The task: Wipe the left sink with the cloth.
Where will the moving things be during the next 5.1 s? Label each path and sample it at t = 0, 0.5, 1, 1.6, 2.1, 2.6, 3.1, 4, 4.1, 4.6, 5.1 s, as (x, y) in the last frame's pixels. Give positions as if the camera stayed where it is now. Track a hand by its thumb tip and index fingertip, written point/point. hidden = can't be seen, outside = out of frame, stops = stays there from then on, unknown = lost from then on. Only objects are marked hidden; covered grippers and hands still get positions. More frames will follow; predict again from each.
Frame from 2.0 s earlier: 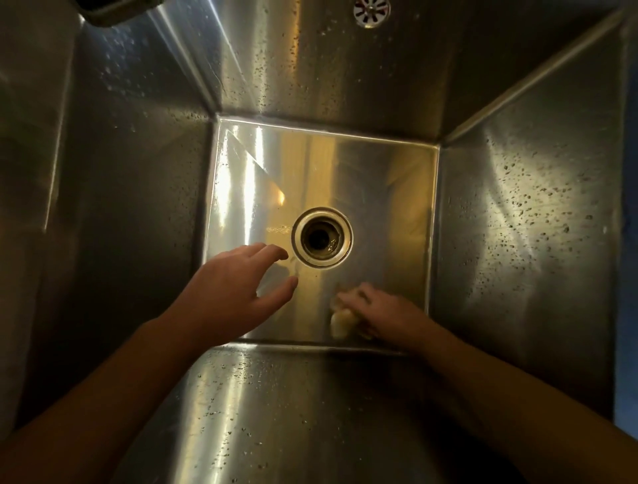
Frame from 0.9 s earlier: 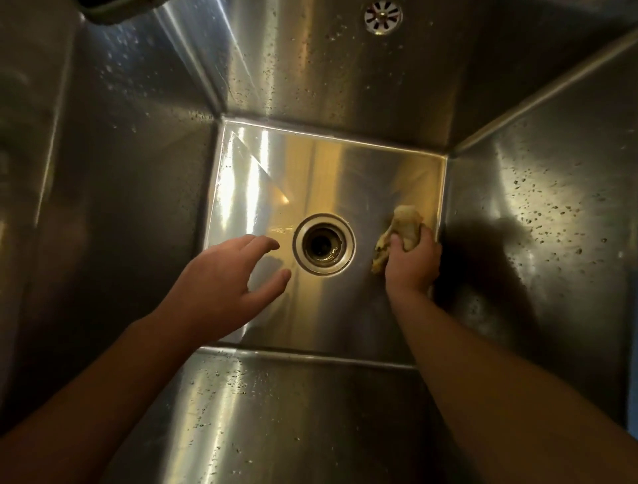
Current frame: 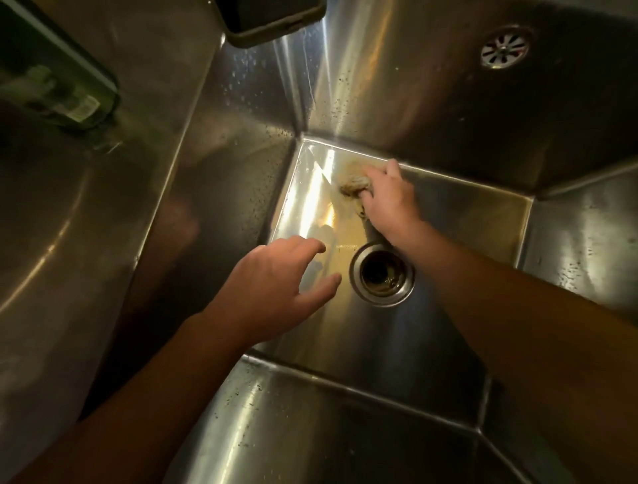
yellow striped cloth: (356, 189) (323, 352) (391, 287) (384, 330) hidden hidden hidden outside outside outside outside
left hand: (342, 274)/(328, 249) (347, 294)/(327, 276) (353, 293)/(340, 264) (358, 347)/(331, 292) unknown
right hand: (365, 192)/(359, 166) (332, 356)/(322, 334) (398, 311)/(400, 276) (387, 345)/(395, 295) unknown

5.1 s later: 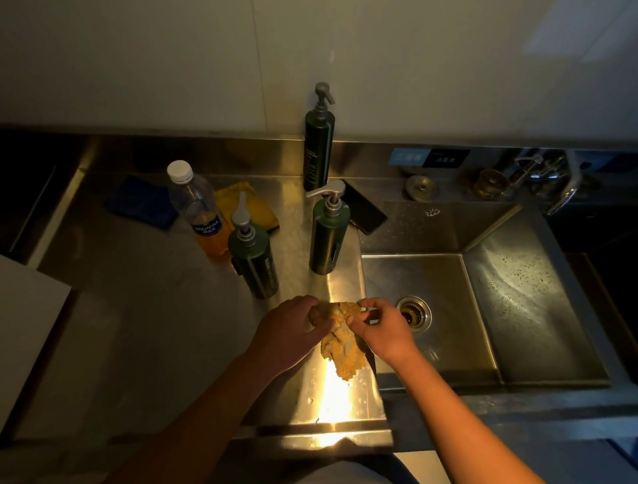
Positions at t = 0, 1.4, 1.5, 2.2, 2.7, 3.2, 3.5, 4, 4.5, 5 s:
yellow striped cloth: (342, 336) (350, 307) (349, 307) (347, 332) (348, 341) (350, 345) (351, 349) (355, 337) (374, 305) (379, 305)
left hand: (335, 319)/(322, 302) (335, 291)/(337, 290) (334, 294)/(335, 297) (323, 334)/(314, 312) (322, 329)/(320, 307) (329, 322)/(326, 316) (334, 328)/(332, 307) (339, 325)/(336, 320) (348, 277)/(352, 279) (347, 273)/(350, 278)
right hand: (348, 315)/(357, 303) (376, 305)/(374, 287) (383, 300)/(375, 290) (377, 350)/(375, 332) (361, 332)/(369, 321) (366, 328)/(368, 317) (360, 332)/(364, 329) (375, 315)/(375, 312) (405, 289)/(398, 282) (412, 277)/(409, 278)

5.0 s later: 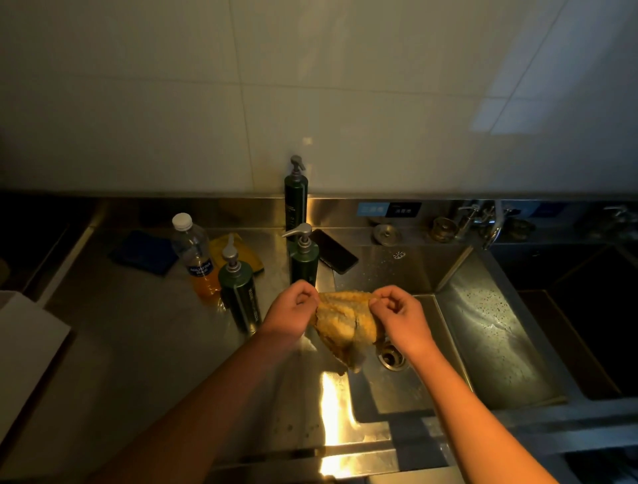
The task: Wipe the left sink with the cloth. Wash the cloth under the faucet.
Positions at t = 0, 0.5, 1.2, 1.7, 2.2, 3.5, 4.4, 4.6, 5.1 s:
yellow striped cloth: (345, 324) (365, 319) (388, 317) (444, 302) (481, 276) (481, 271) (456, 294) (451, 298) (452, 317)
left hand: (317, 298)/(320, 302) (334, 282)/(338, 287) (358, 287)/(356, 279) (448, 298)/(422, 276) (483, 273)/(480, 265) (478, 256)/(472, 255) (453, 284)/(445, 283) (438, 290)/(443, 288) (443, 295)/(449, 299)
right hand: (371, 300)/(369, 301) (390, 295)/(390, 293) (411, 293)/(411, 293) (452, 278)/(451, 275) (487, 262)/(487, 253) (509, 216)/(514, 214) (455, 284)/(454, 282) (455, 283)/(453, 285) (448, 293)/(440, 299)

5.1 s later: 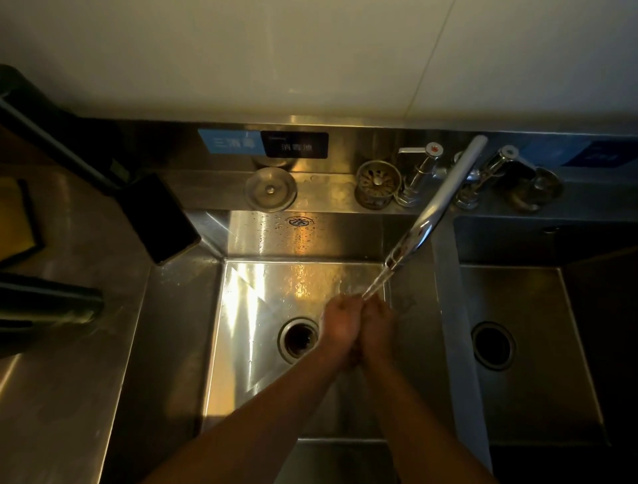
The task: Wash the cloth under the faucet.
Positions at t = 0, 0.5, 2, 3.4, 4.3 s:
yellow striped cloth: (357, 334) (349, 320) (354, 318) (331, 319) (316, 325)
left hand: (355, 295)/(364, 302) (357, 306)/(350, 311) (349, 291)/(362, 304) (341, 295)/(337, 305) (312, 302)/(313, 303)
right hand: (364, 293)/(349, 301) (359, 300)/(354, 303) (363, 296)/(351, 300) (511, 216)/(532, 194) (501, 214)/(493, 209)

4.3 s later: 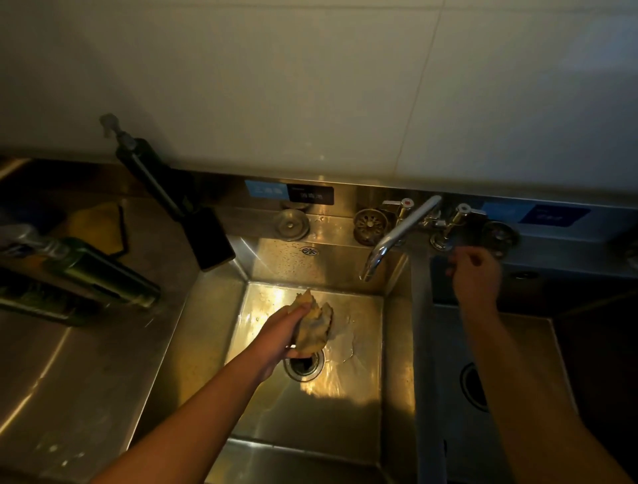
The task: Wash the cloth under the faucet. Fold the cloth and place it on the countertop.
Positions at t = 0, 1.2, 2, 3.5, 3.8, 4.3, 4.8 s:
yellow striped cloth: (311, 325) (136, 357) (83, 388) (84, 395) (95, 395) (115, 388) (116, 390)
left hand: (310, 306)/(312, 309) (131, 345)/(131, 336) (44, 359)/(51, 368) (52, 373)/(53, 374) (57, 376)/(60, 375) (79, 350)/(89, 339) (84, 357)/(82, 351)
right hand: (458, 253)/(454, 250) (149, 343)/(162, 337) (140, 365)/(129, 372) (118, 397)/(138, 367) (144, 387)/(155, 374) (165, 395)/(170, 391) (160, 403)/(168, 402)

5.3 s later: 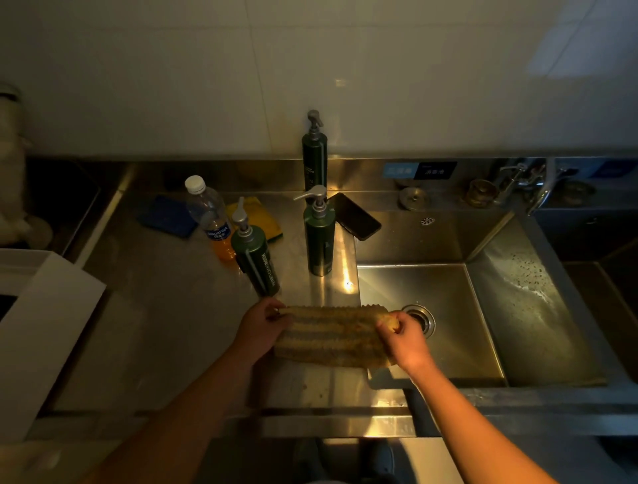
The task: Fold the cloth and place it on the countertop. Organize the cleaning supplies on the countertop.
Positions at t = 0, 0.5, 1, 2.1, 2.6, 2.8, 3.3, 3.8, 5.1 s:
yellow striped cloth: (332, 335) (345, 348) (340, 346) (299, 344) (303, 343) (304, 342) (285, 331) (178, 314) (178, 319)
left hand: (293, 318)/(287, 309) (309, 341)/(303, 325) (331, 364)/(325, 336) (272, 333)/(273, 340) (295, 337)/(287, 333) (298, 339)/(291, 337) (263, 317)/(274, 321) (156, 295)/(200, 310) (154, 280)/(157, 275)
right hand: (377, 321)/(379, 321) (380, 345)/(383, 352) (384, 343)/(382, 338) (326, 341)/(318, 330) (320, 349)/(326, 341) (317, 352)/(325, 342) (290, 320)/(287, 306) (187, 294)/(183, 281) (210, 280)/(215, 273)

